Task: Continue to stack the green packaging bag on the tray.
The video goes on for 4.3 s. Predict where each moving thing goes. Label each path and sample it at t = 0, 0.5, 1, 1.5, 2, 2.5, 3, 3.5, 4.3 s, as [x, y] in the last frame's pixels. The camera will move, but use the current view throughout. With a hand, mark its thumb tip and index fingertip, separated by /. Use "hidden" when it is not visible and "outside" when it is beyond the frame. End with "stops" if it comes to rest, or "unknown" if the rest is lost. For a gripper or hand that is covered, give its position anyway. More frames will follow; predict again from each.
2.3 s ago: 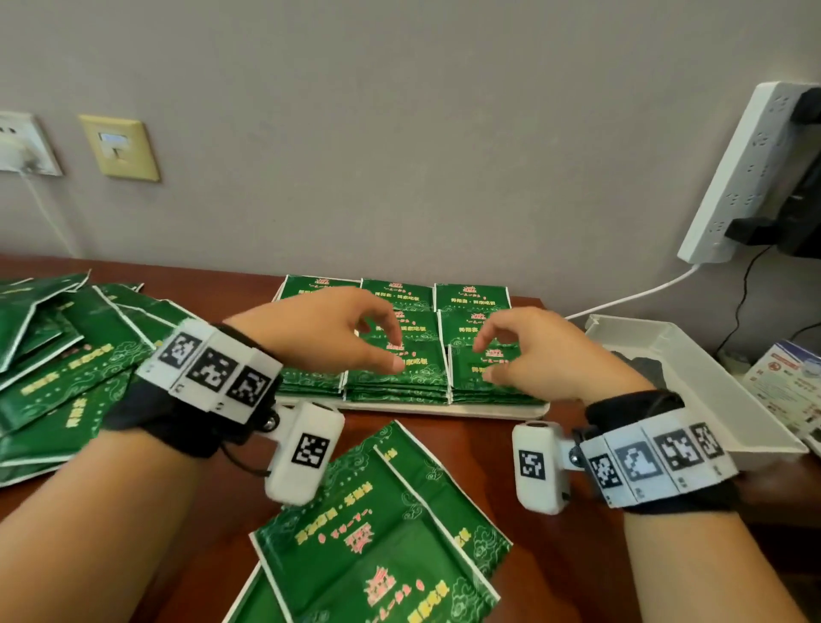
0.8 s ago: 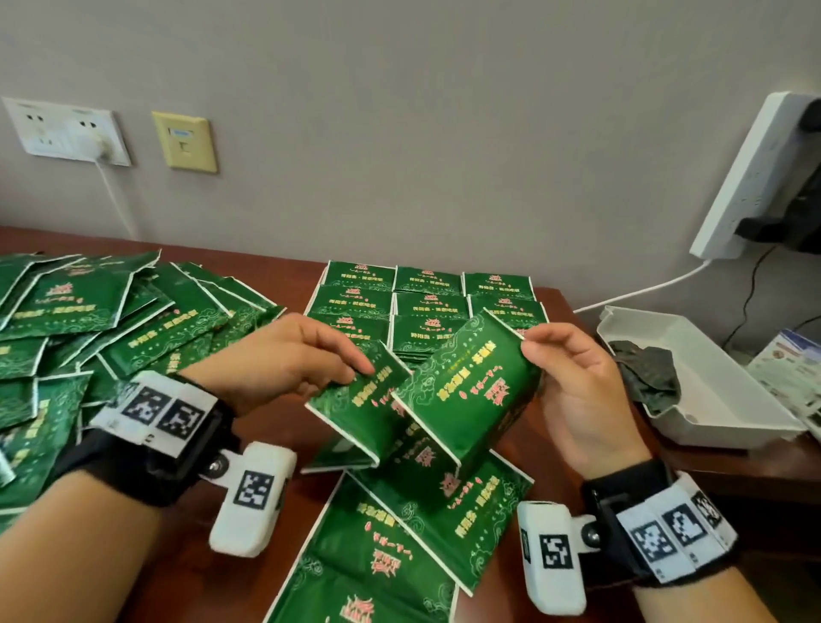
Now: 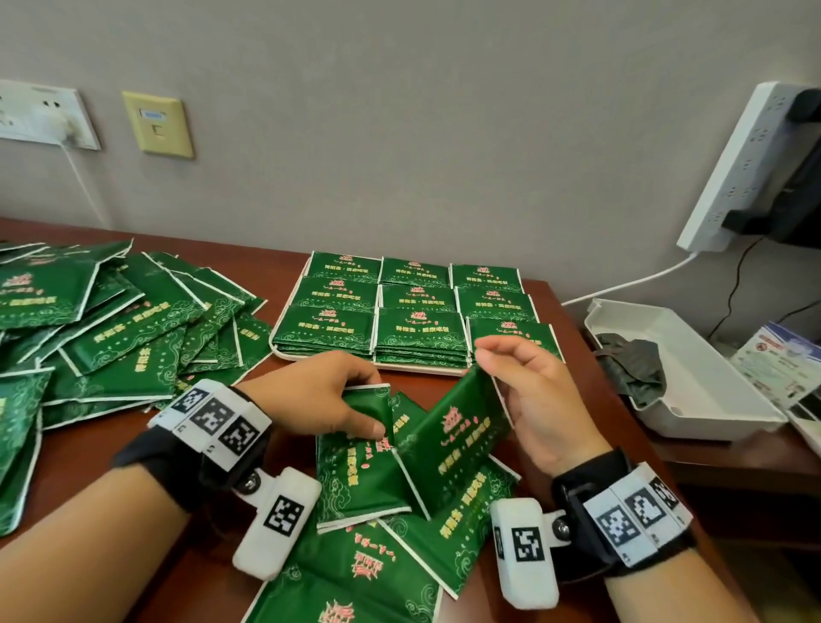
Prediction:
green packaging bag: [454, 437] [471, 328] [428, 251] [414, 271] [406, 272] [417, 271] stops
green packaging bag: [357, 460] [371, 271] [340, 246] [344, 262] stops
green packaging bag: [455, 520] [455, 520] [455, 520] [455, 520] [455, 520] [455, 520] [412, 495] [431, 458] [452, 414]
left hand: [381, 437]/[378, 412] [346, 231]/[364, 238] [323, 241]/[337, 230] [316, 258]/[327, 242] [333, 264]/[342, 256] [363, 247]/[363, 244] [353, 515]/[354, 436] [344, 520]/[351, 452] [344, 537]/[332, 500]
right hand: [478, 360]/[476, 348] [497, 323]/[502, 308] [442, 249]/[442, 228] [415, 267]/[435, 253] [395, 285]/[401, 268] [409, 284]/[420, 283] [430, 497]/[433, 411] [458, 412]/[470, 421] [474, 388]/[492, 357]

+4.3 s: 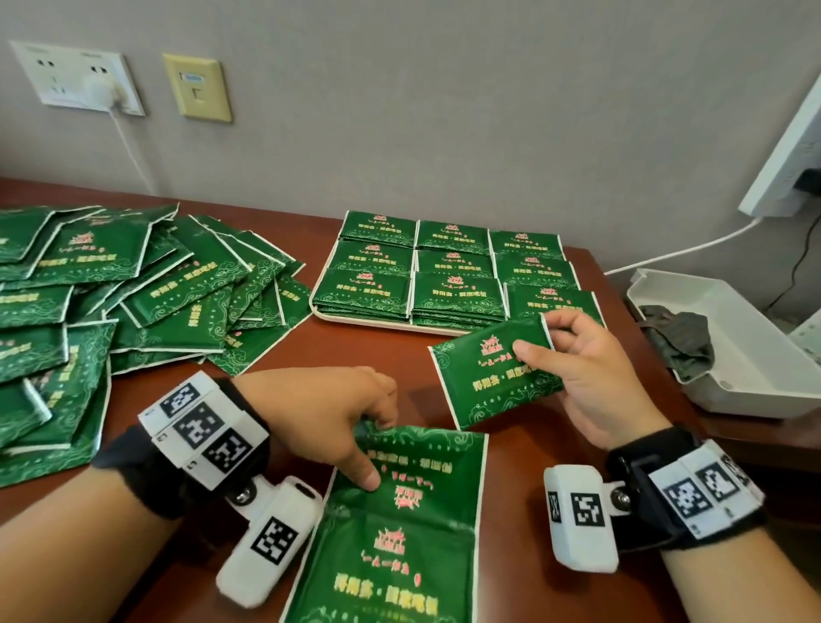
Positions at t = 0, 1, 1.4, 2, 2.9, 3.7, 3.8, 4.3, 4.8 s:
green packaging bag: [498, 369] [503, 344] [520, 257] [458, 252] [448, 262] [443, 256] [450, 261] stops
green packaging bag: [398, 520] [372, 380] [375, 236] [377, 247] [380, 260] [385, 259] [376, 256] stops
left hand: [385, 484]/[374, 450] [340, 388]/[365, 356] [357, 206]/[358, 184] [363, 238]/[362, 220] [382, 265]/[389, 245] [390, 261]/[393, 235] [393, 244]/[396, 224] [173, 236]/[168, 211] [53, 236]/[33, 223]
right hand: [516, 348]/[533, 320] [522, 348]/[525, 321] [546, 273]/[553, 257] [474, 247]/[472, 225] [436, 262]/[438, 269] [424, 256]/[431, 242] [417, 243]/[418, 230] [260, 257]/[269, 243] [132, 228]/[192, 209]

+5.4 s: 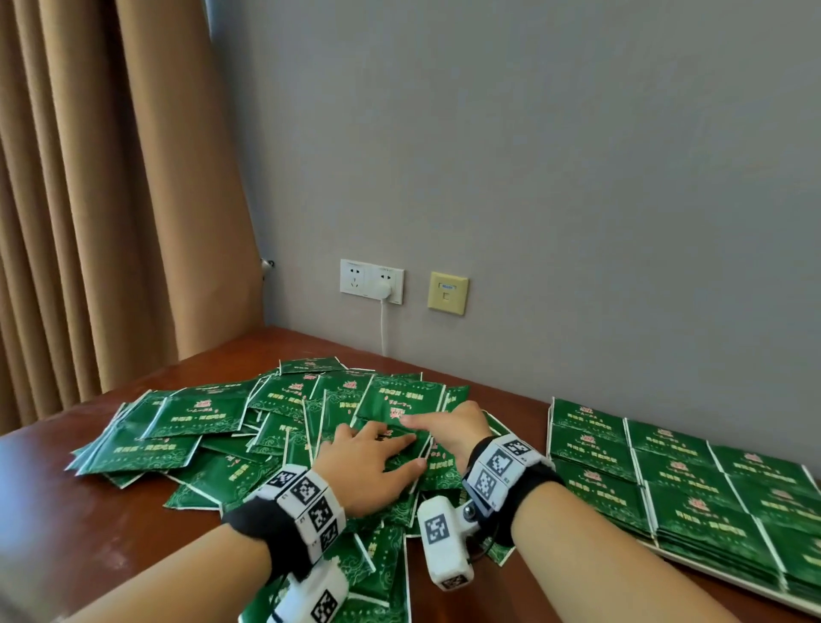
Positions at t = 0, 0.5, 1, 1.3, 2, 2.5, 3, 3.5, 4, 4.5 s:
bunch of green packaging bags: [395, 417] [446, 482] [465, 529] [502, 561] outside outside stops
bunch of green packaging bags: [359, 572] [359, 572] [359, 572] [359, 572] [359, 572] outside outside outside outside hidden
green packaging bag: hidden hidden hidden hidden [364, 545] [367, 546] [494, 562] outside outside outside
left hand: [424, 463]/[413, 432] [398, 498]/[377, 422] [415, 501]/[412, 454] [442, 538]/[479, 528] [559, 593]/[564, 566] [342, 574]/[312, 534] [465, 622]/[444, 563] [690, 594]/[659, 546] outside/[675, 591] outside
right hand: [404, 423]/[459, 415] [452, 484]/[484, 462] [465, 531]/[487, 504] [489, 555]/[507, 514] [609, 610]/[634, 513] [368, 582]/[438, 521] [495, 609]/[520, 496] outside/[766, 617] outside outside

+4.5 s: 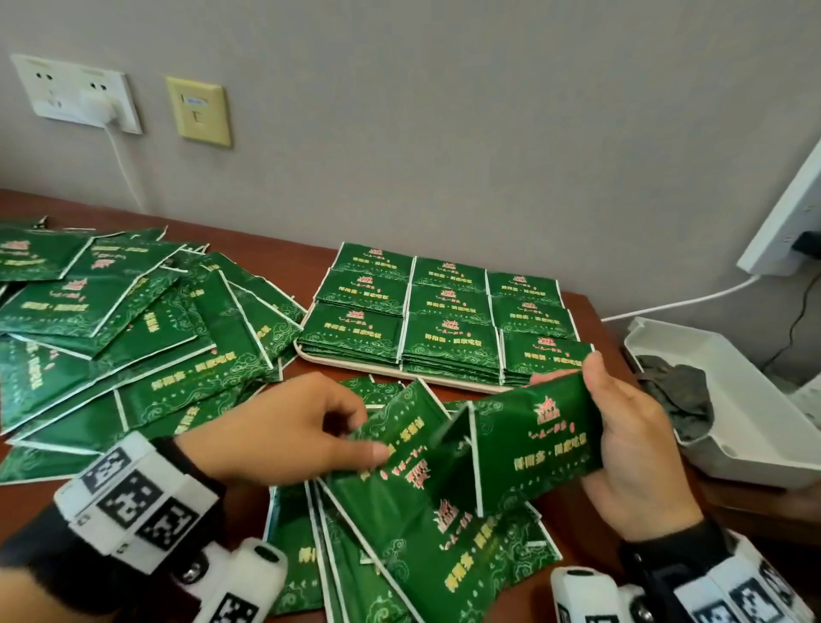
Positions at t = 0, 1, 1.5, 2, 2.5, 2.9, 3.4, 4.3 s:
green packaging bag: [532, 437] [494, 460] [503, 452] [510, 461] [525, 419] [546, 315] [544, 345] [539, 350]
green packaging bag: [423, 501] [326, 452] [340, 440] [388, 402] [394, 306] [354, 315] [361, 322] [365, 325]
left hand: [397, 452]/[343, 452] [368, 456]/[396, 380] [375, 436]/[374, 394] [395, 351]/[404, 322] [358, 267]/[388, 266] [316, 291]/[340, 289] [360, 323]/[350, 284] [373, 356]/[361, 331]
right hand: [589, 367]/[537, 374] [478, 461]/[502, 427] [501, 449]/[504, 383] [511, 439]/[514, 390] [533, 390]/[540, 376] [538, 284]/[534, 275] [530, 331]/[539, 313] [516, 372]/[527, 324]

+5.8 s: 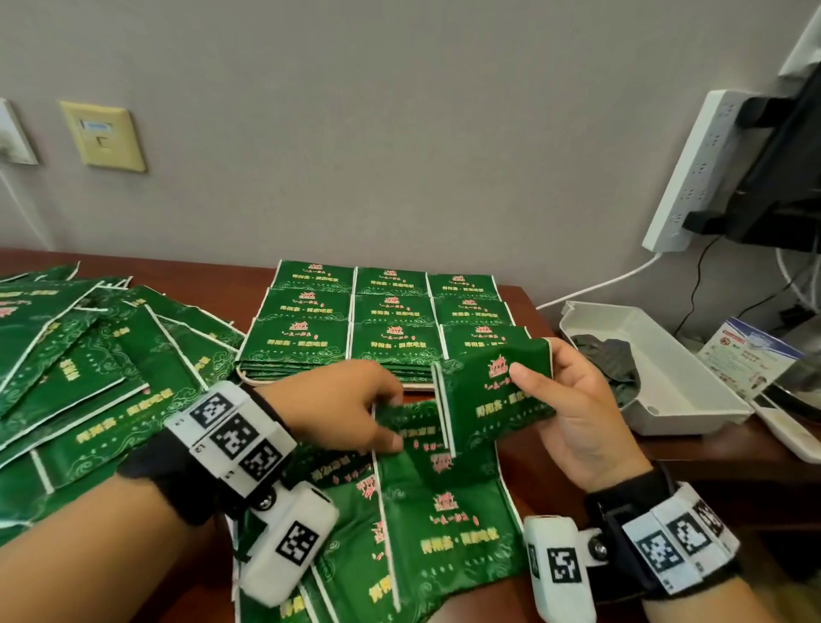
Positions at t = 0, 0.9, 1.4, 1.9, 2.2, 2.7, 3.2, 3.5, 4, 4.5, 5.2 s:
green packaging bag: [494, 393] [489, 394] [490, 340] [506, 264] [486, 294] [478, 306] stops
green packaging bag: [443, 501] [350, 417] [350, 335] [399, 248] [443, 248] [462, 280] stops
green packaging bag: hidden hidden hidden hidden hidden hidden hidden hidden hidden [289, 530] [306, 529]
left hand: [405, 445]/[391, 427] [331, 474]/[332, 429] [333, 343]/[349, 314] [379, 236]/[391, 222] [424, 240]/[434, 229] [442, 267]/[452, 263] [463, 283]/[487, 277] [462, 281]/[483, 277] [453, 259]/[463, 258] [352, 429]/[335, 413] [303, 435]/[302, 433]
right hand: [513, 373]/[509, 345] [501, 383]/[503, 357] [506, 339]/[511, 328] [520, 271]/[523, 254] [497, 297]/[505, 283] [490, 310]/[502, 300] [503, 317]/[502, 303] [506, 313]/[504, 302] [490, 283]/[500, 279] [384, 436]/[386, 403] [386, 456]/[412, 455]

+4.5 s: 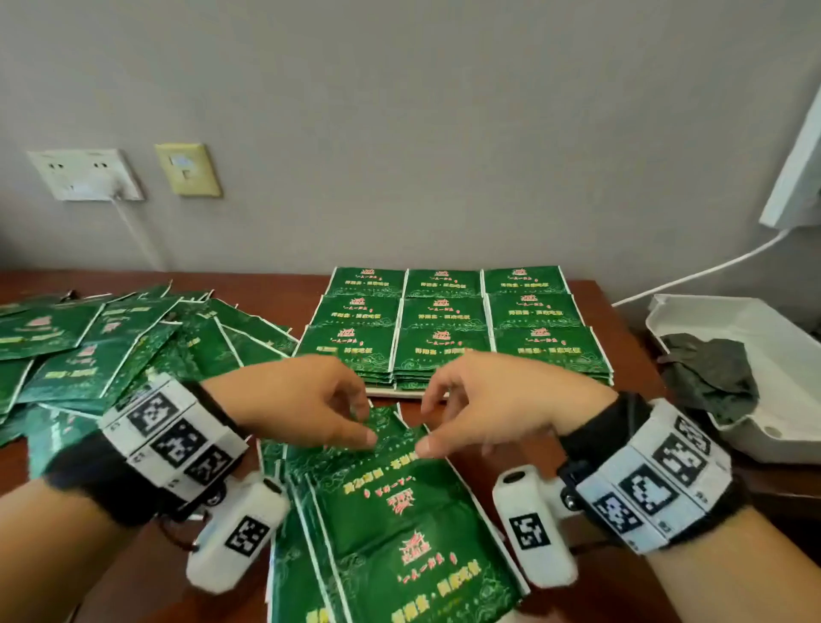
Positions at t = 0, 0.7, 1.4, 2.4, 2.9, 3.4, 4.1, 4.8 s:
green packaging bag: [410, 529] [407, 525] [441, 447] [440, 449] [462, 281] [436, 269] [431, 278] [425, 278]
green packaging bag: [321, 540] [336, 541] [244, 370] [328, 454] [350, 264] [351, 266] [357, 273] [365, 270]
left hand: [384, 442]/[371, 423] [339, 444]/[339, 442] [234, 364]/[248, 341] [370, 433]/[358, 403] [327, 263]/[341, 252] [331, 286]/[340, 265] [346, 285]/[346, 265] [367, 279]/[369, 256]
right hand: [413, 453]/[421, 416] [411, 476]/[444, 475] [465, 407]/[474, 399] [456, 446]/[453, 411] [485, 291]/[481, 266] [454, 276]/[454, 262] [430, 285]/[442, 269] [431, 293]/[428, 281]

